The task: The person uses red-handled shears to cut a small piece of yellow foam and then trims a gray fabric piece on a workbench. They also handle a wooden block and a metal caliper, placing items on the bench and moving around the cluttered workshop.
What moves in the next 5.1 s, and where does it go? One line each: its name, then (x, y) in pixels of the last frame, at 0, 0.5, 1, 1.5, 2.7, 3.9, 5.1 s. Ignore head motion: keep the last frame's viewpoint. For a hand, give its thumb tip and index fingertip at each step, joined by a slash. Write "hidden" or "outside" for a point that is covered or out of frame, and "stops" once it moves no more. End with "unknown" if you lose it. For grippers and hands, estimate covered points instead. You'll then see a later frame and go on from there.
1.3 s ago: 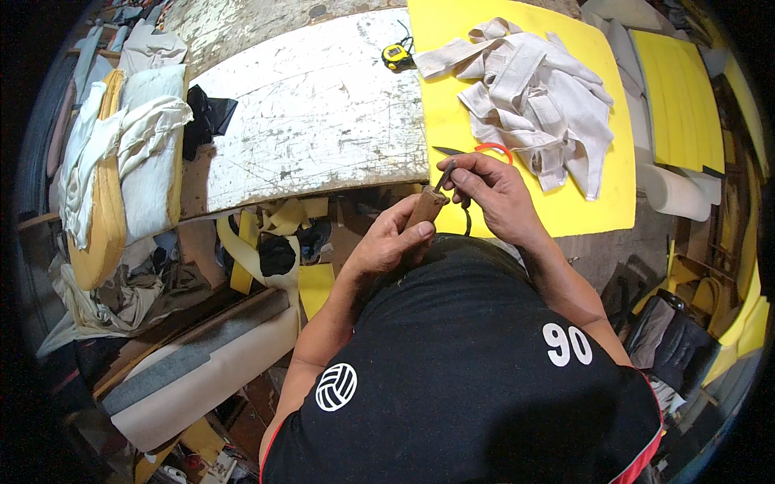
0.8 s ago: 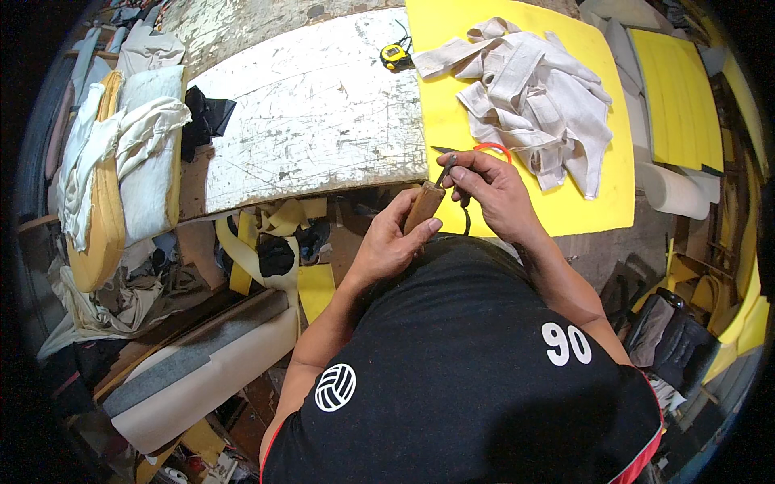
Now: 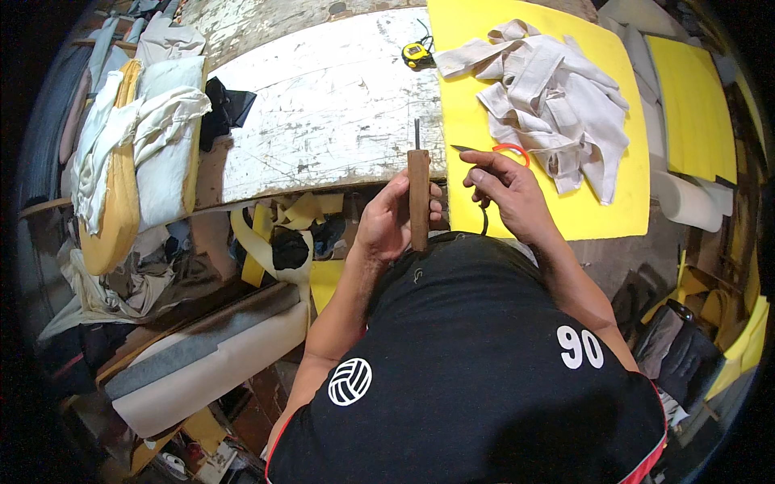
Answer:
wooden block with metal rod: (419, 194) (417, 182) (423, 184) (420, 186) (555, 304) (696, 172) outside
left hand: (403, 177)/(426, 166) (410, 177)/(420, 162) (433, 188)/(432, 175) (430, 197)/(426, 191) (557, 314)/(553, 301) (699, 182)/(693, 173) outside
right hand: (474, 176)/(463, 162) (435, 214)/(438, 188) (444, 214)/(431, 202) (476, 228)/(468, 213) (579, 309)/(579, 307) (663, 250)/(661, 251) (641, 51)/(640, 54)

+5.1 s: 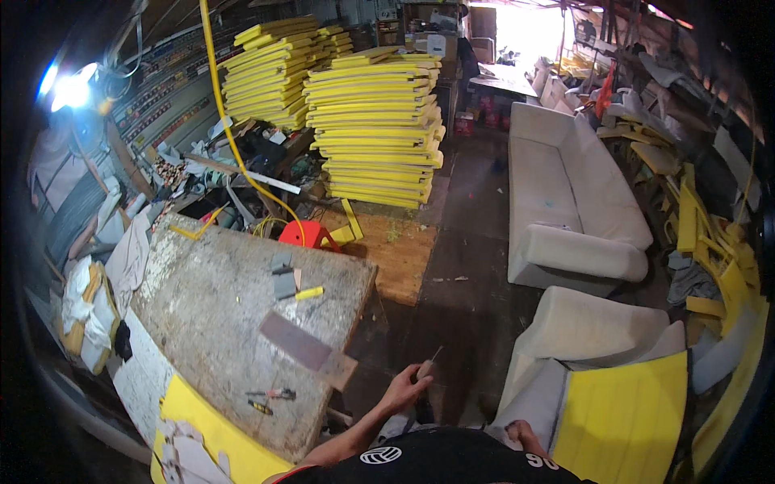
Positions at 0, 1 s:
wooden block with metal rod: (425, 370) (407, 222)
left hand: (421, 383)/(414, 373) (415, 221)/(409, 228)
right hand: (497, 429)/(497, 430) (480, 215)/(483, 219)

